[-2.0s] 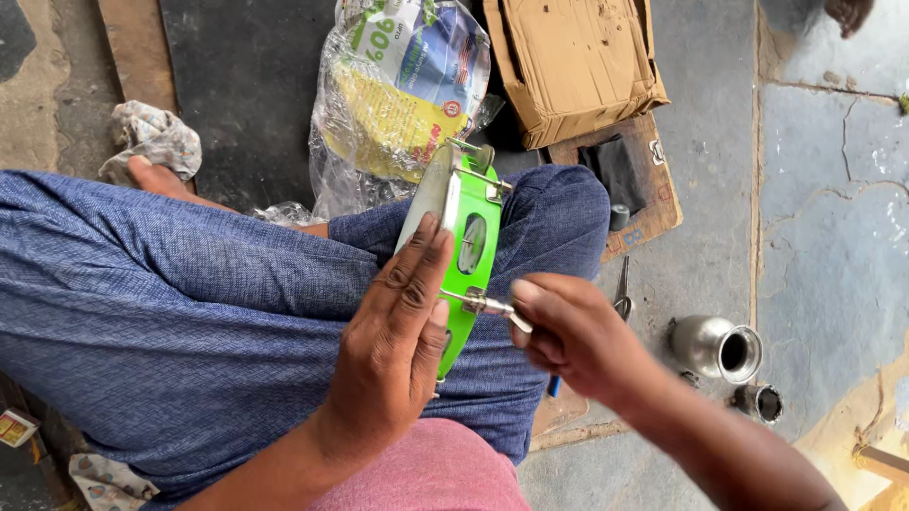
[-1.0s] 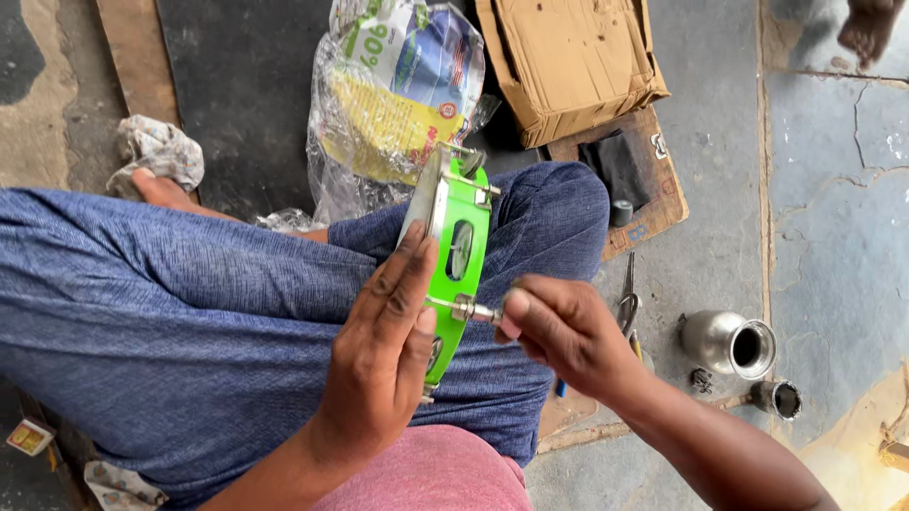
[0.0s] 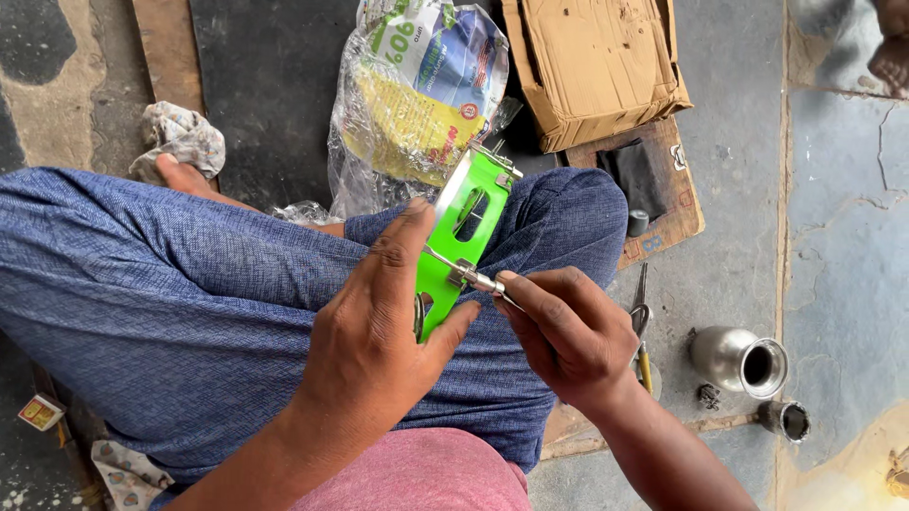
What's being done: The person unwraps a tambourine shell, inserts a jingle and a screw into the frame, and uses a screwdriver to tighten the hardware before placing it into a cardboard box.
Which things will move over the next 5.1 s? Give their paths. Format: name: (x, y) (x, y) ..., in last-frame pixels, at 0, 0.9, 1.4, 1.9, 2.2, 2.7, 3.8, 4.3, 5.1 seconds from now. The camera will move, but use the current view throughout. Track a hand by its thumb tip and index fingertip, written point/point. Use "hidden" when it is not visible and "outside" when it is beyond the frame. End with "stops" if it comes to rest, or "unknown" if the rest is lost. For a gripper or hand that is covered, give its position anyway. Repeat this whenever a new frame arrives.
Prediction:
green tambourine: (452, 244) (444, 223) (442, 225) (440, 229) (444, 233) (443, 237) (447, 249) (451, 236) (445, 229)
metal tuning key: (497, 291) (500, 262) (499, 275) (501, 282) (503, 283) (501, 284) (461, 382) (503, 282) (498, 266)
left hand: (470, 310)/(419, 208) (470, 296)/(407, 187) (461, 298)/(398, 197) (458, 302)/(397, 205) (458, 304)/(405, 210) (461, 304)/(406, 215) (460, 301)/(427, 173) (445, 310)/(411, 197) (443, 303)/(402, 197)
right hand: (502, 292)/(508, 274) (492, 277)/(506, 252) (482, 319)/(526, 246) (510, 296)/(510, 266) (511, 283)/(524, 299) (513, 272)/(522, 294) (465, 395)/(476, 385) (510, 288)/(517, 269) (512, 268)/(515, 292)

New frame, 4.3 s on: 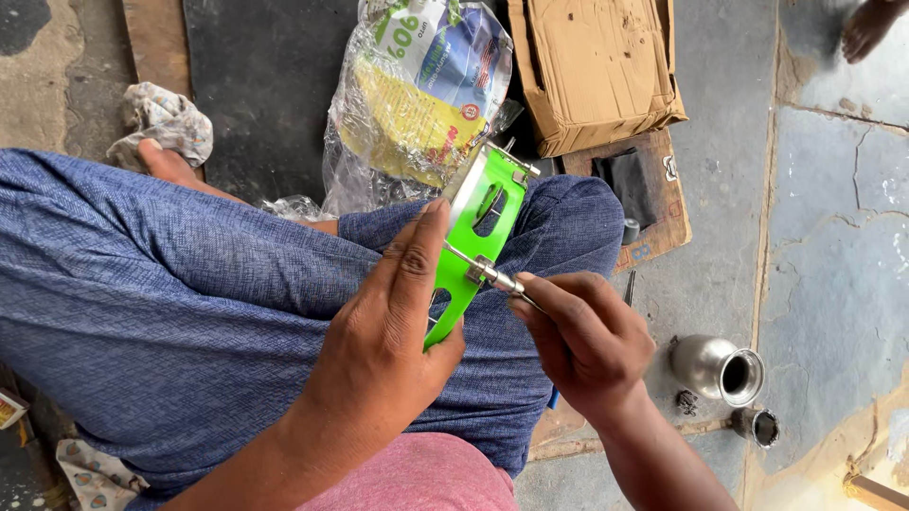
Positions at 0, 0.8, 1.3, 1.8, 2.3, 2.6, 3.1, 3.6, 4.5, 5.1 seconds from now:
green tambourine: (469, 241) (461, 233) (469, 240) (470, 241) (470, 241) (447, 266) (457, 243) (455, 239) (454, 240) (451, 247)
metal tuning key: (514, 288) (508, 272) (516, 293) (514, 287) (518, 285) (468, 371) (527, 305) (506, 284) (502, 289) (502, 297)
left hand: (455, 316)/(433, 200) (452, 308)/(423, 200) (457, 317)/(428, 219) (463, 318)/(435, 220) (467, 316)/(435, 222) (459, 352)/(385, 226) (462, 315)/(435, 202) (467, 310)/(418, 197) (463, 309)/(417, 206) (458, 315)/(412, 209)
right hand: (520, 295)/(530, 276) (524, 274)/(522, 298) (542, 264)/(532, 310) (540, 291)/(539, 311) (541, 261)/(534, 309) (487, 375)/(497, 392) (528, 321)/(535, 306) (510, 278)/(520, 259) (519, 273)/(513, 318) (522, 297)/(523, 311)

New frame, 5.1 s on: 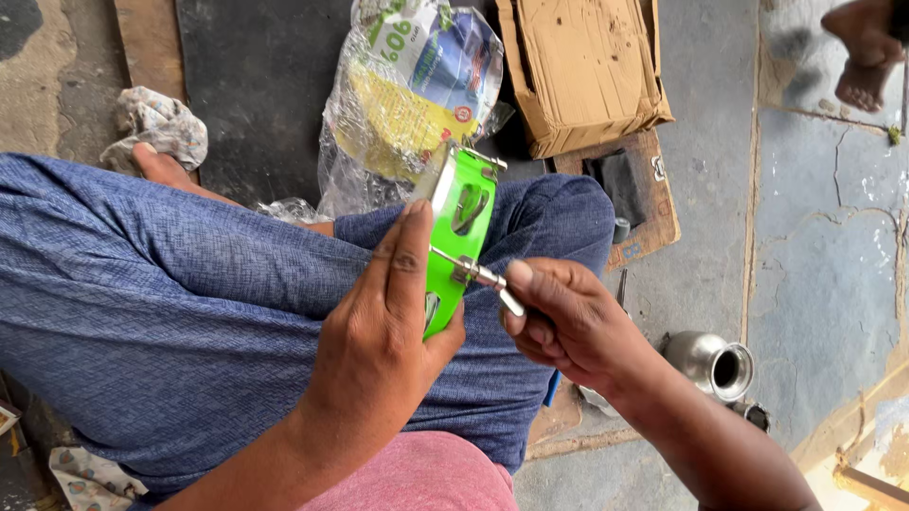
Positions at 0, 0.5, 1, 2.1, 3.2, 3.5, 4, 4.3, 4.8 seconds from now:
metal tuning key: (501, 290) (501, 283) (496, 292) (518, 269) (512, 271) (511, 268) (506, 258) (505, 262) (510, 277)
left hand: (459, 307)/(414, 201) (454, 298)/(409, 200) (450, 316)/(408, 223) (471, 305)/(419, 201) (477, 305)/(428, 210) (475, 303)/(423, 206) (472, 298)/(416, 202) (472, 300)/(417, 202) (466, 307)/(412, 213)
right hand: (522, 288)/(522, 303) (529, 282)/(518, 296) (520, 265)/(513, 314) (525, 288)/(534, 275) (510, 287)/(525, 259) (509, 270)/(517, 258) (501, 273)/(514, 247) (508, 279)/(516, 247) (528, 257)/(524, 309)

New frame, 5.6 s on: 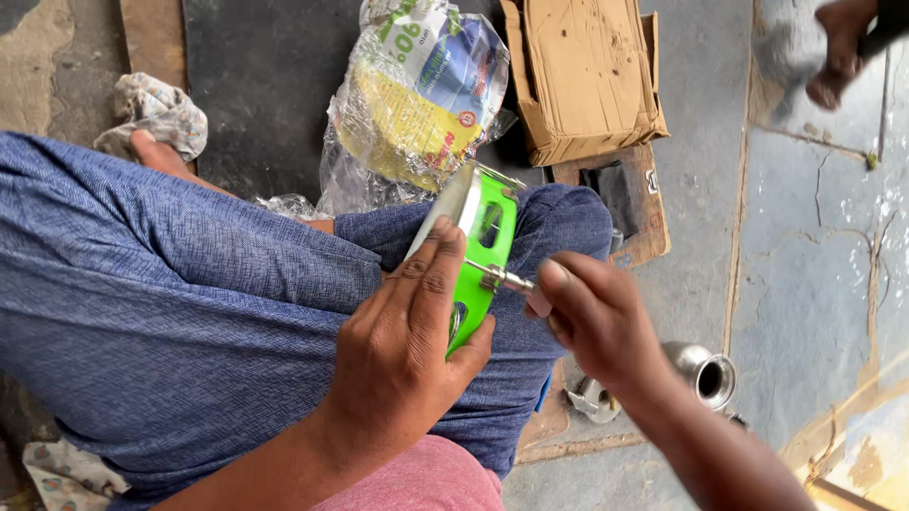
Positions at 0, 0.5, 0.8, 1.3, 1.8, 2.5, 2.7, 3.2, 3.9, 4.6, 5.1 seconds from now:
green tambourine: (473, 253) (474, 253) (504, 252) (495, 238) (484, 230) (488, 246) (490, 246) (486, 243) (484, 243) (487, 242) (479, 232)
metal tuning key: (530, 291) (526, 287) (524, 341) (475, 384) (510, 397) (545, 292) (544, 287) (533, 278) (533, 279) (540, 285) (540, 258)
left hand: (487, 321)/(450, 227) (488, 316)/(452, 222) (503, 362)/(473, 276) (491, 302)/(474, 177) (487, 292)/(464, 166) (499, 322)/(471, 216) (500, 320)/(469, 213) (494, 313)/(460, 213) (489, 304)/(460, 212) (485, 308)/(460, 218) (481, 283)/(454, 185)
right hand: (541, 287)/(557, 294) (528, 292)/(552, 294) (536, 350)/(541, 349) (463, 400)/(479, 384) (489, 419)/(510, 412) (544, 291)/(560, 275) (534, 283)/(557, 273) (518, 288)/(548, 260) (518, 282)/(546, 249) (570, 262)/(555, 297) (516, 266)/(560, 233)

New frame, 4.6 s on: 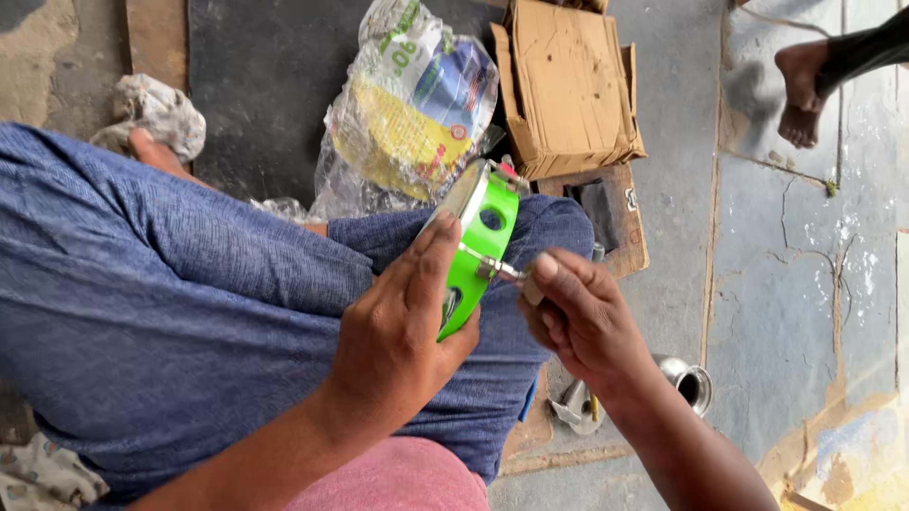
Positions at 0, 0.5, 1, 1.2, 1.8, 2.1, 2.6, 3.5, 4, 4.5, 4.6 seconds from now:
green tambourine: (473, 244) (465, 236) (455, 251) (454, 253) (466, 262) (457, 269) (437, 233) (445, 225) (398, 99) (432, 112) (395, 103)
metal tuning key: (523, 281) (520, 251) (483, 319) (458, 368) (460, 365) (454, 366) (457, 390) (466, 404) stops
left hand: (474, 308)/(446, 220) (469, 285)/(441, 192) (457, 324)/(417, 252) (468, 330)/(411, 207) (478, 296)/(471, 177) (470, 298)/(467, 183) (447, 271)/(441, 140) (261, 251)/(353, 248) (231, 285)/(310, 290) (275, 239)/(329, 248) (227, 209)/(289, 177)
right hand: (552, 264)/(540, 299) (502, 269)/(540, 234) (490, 329)/(506, 328) (449, 385)/(465, 370) (454, 382)/(468, 377) (460, 375)/(473, 372) (468, 388)/(474, 385) (539, 304)/(525, 274) (615, 261)/(621, 226) (581, 362)/(652, 258) (582, 348)/(639, 243)

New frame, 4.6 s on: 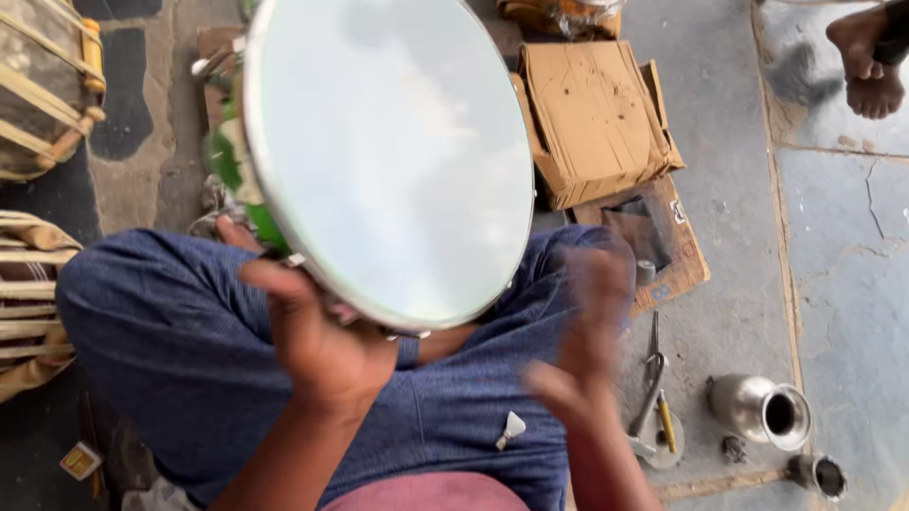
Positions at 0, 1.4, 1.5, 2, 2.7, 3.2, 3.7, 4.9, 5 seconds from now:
green tambourine: (384, 159) (647, 241) (638, 232) (644, 206) (511, 278) (491, 288) (476, 259) (377, 287) (355, 293)
clear plastic bag: hidden (407, 214) (385, 230) (377, 223) (355, 252) (360, 243) (443, 142) (449, 302) (419, 291)
left hand: (259, 263)/(307, 231) (366, 196)/(370, 182) (357, 222)/(328, 210) (344, 177)/(334, 161) (383, 138)/(392, 143) (447, 189)/(446, 176) (487, 359)/(434, 298) (437, 303)/(398, 261) (418, 296)/(369, 281)
right hand: (578, 352)/(628, 245) (757, 277)/(731, 239) (749, 277)/(728, 241) (761, 319)/(752, 249) (613, 392)/(661, 321) (499, 333)/(553, 275) (600, 248)/(612, 219) (486, 298)/(481, 257) (575, 270)/(564, 235)

